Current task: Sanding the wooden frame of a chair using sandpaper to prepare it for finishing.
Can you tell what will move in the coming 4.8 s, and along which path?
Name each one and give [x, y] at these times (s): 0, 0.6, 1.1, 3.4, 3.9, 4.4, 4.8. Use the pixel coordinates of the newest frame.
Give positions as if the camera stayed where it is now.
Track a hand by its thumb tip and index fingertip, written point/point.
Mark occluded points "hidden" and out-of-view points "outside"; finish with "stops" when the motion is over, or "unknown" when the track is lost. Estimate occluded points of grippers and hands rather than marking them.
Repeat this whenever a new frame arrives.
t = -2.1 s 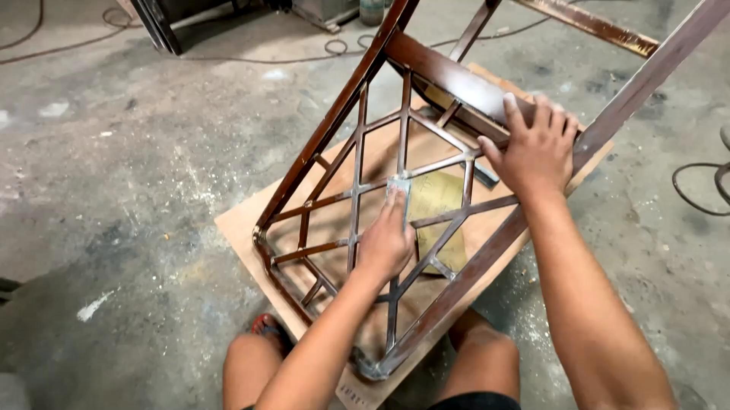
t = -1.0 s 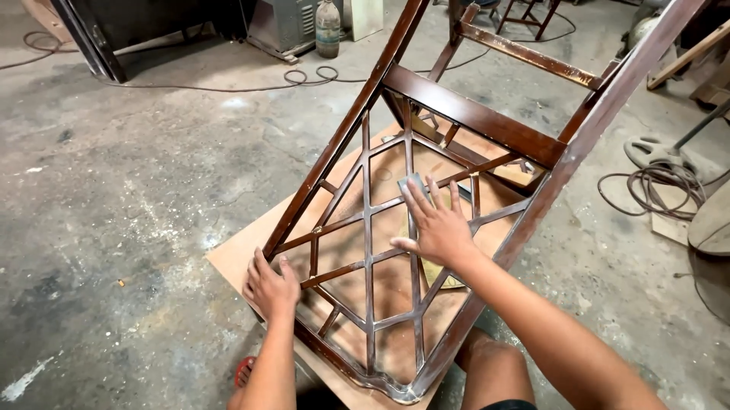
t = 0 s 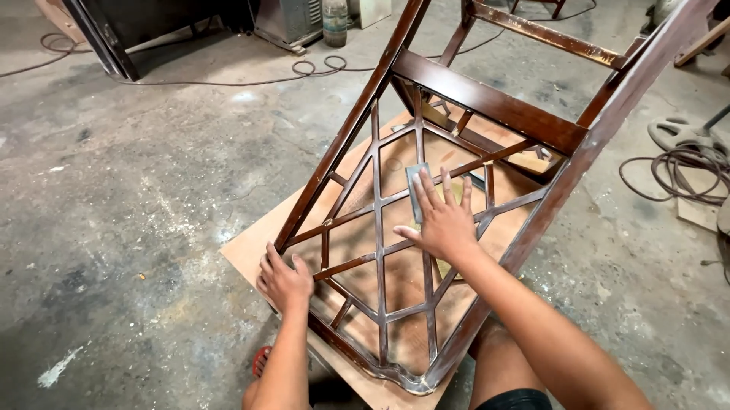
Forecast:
gray-blue sanding block: [420, 190] [415, 192] [414, 204] hidden hidden [327, 361] [386, 294]
right hand: [393, 231]/[416, 181] [390, 234]/[411, 182] [387, 248]/[409, 194] [720, 351]/[718, 328] [499, 328]/[501, 332] [606, 249]/[606, 241] [517, 110]/[540, 63]

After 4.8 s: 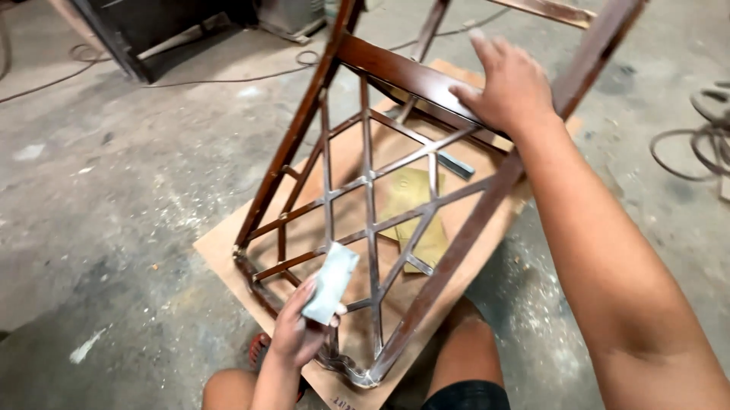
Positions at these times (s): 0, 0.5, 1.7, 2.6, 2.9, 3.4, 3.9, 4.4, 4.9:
gray-blue sanding block: [331, 282] [318, 217] [364, 167] [381, 156] [378, 157] [357, 184] [363, 174] stops
left hand: [314, 285]/[329, 269] [326, 232]/[319, 201] [415, 196]/[364, 151] [428, 199]/[381, 144] [425, 195]/[380, 144] [401, 226]/[362, 174] [413, 214]/[370, 163] [413, 223]/[365, 166] [410, 216]/[368, 163]
right hand: [452, 88]/[475, 34] [435, 88]/[483, 102] [437, 87]/[482, 100] [436, 88]/[484, 104] [436, 90]/[484, 101] [441, 93]/[478, 99] [436, 89]/[482, 102] stops

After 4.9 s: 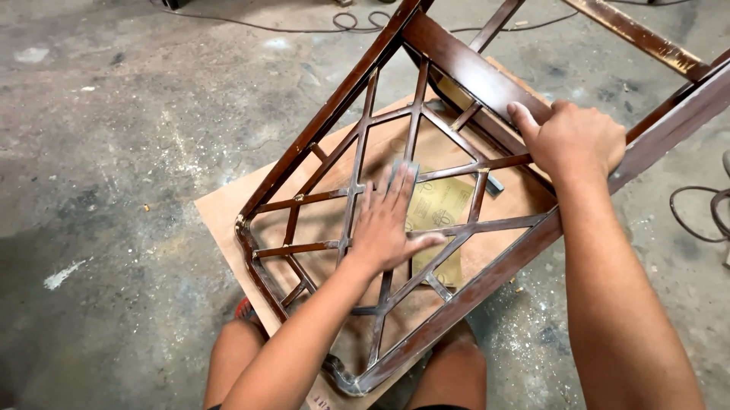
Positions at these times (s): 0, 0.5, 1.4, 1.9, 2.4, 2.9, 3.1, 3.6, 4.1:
gray-blue sanding block: [404, 182] [402, 196] [371, 201] [398, 197] [403, 177] [406, 188] [423, 176] [407, 187] [404, 178]
left hand: [446, 239]/[411, 169] [442, 243]/[409, 175] [414, 239]/[377, 179] [444, 251]/[404, 180] [454, 225]/[409, 161] [449, 247]/[417, 173] [461, 236]/[431, 163] [443, 248]/[415, 173] [445, 236]/[413, 165]

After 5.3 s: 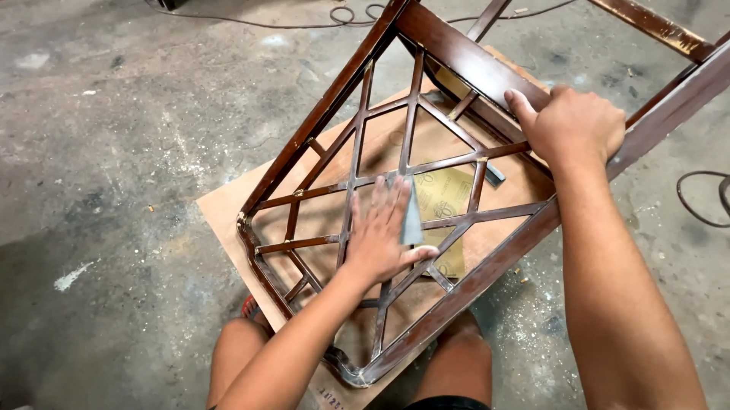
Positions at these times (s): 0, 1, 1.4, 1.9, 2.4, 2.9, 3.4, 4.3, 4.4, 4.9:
gray-blue sanding block: [406, 208] [398, 200] [396, 203] [396, 191] [398, 186] [394, 182] [385, 190] [390, 189] [391, 175] [386, 205]
left hand: [438, 251]/[406, 185] [400, 220]/[408, 186] [395, 222]/[407, 191] [397, 209]/[406, 180] [402, 201]/[404, 173] [393, 197]/[399, 165] [388, 209]/[399, 179] [436, 236]/[400, 172] [438, 223]/[401, 158] [387, 231]/[398, 194]

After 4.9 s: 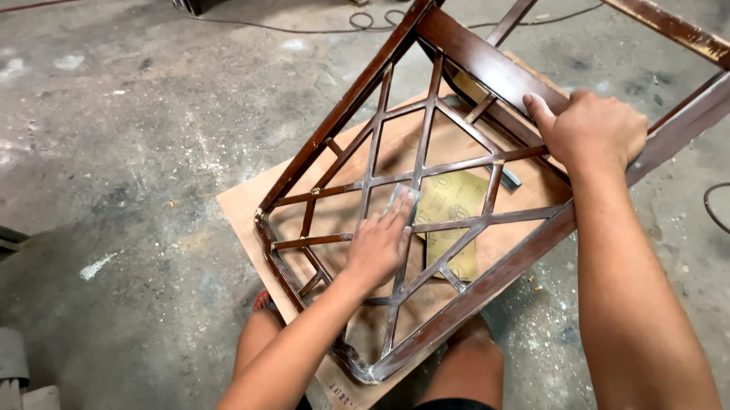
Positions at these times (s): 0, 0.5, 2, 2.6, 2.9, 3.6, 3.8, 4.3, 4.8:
gray-blue sanding block: [400, 205] [410, 185] [493, 158] [499, 156] [498, 152] [497, 169] [495, 142] [499, 159] [494, 156]
left hand: [401, 231]/[413, 194] [444, 233]/[418, 174] [539, 233]/[503, 152] [548, 228]/[508, 147] [546, 224]/[507, 144] [536, 244]/[504, 162] [532, 215]/[504, 135] [529, 234]/[510, 151] [531, 223]/[506, 147]
right hand: [525, 95]/[572, 118] [523, 95]/[570, 117] [528, 96]/[559, 111] [526, 95]/[558, 111] [527, 95]/[558, 112] stops

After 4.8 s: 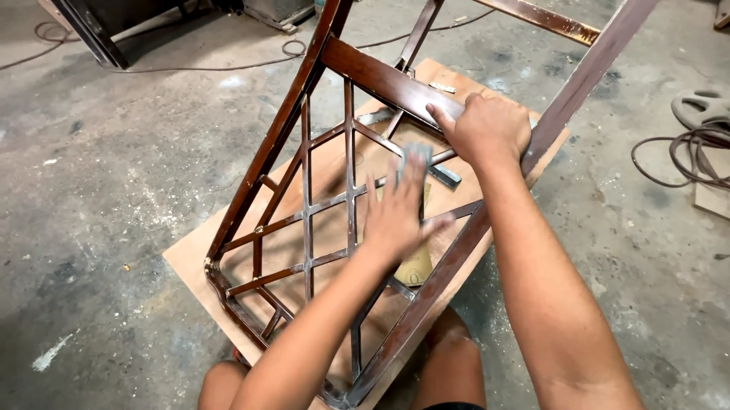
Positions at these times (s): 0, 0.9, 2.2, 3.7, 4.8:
gray-blue sanding block: [414, 165] hidden [425, 187] [413, 168] [400, 179]
left hand: [460, 221]/[424, 155] [365, 270]/[340, 226] [238, 281]/[198, 266] [326, 349]/[311, 357] [326, 348]/[312, 357]
right hand: [431, 104]/[471, 115] [423, 237]/[403, 213] [401, 224]/[414, 179] [376, 217]/[409, 156] [359, 228]/[391, 168]

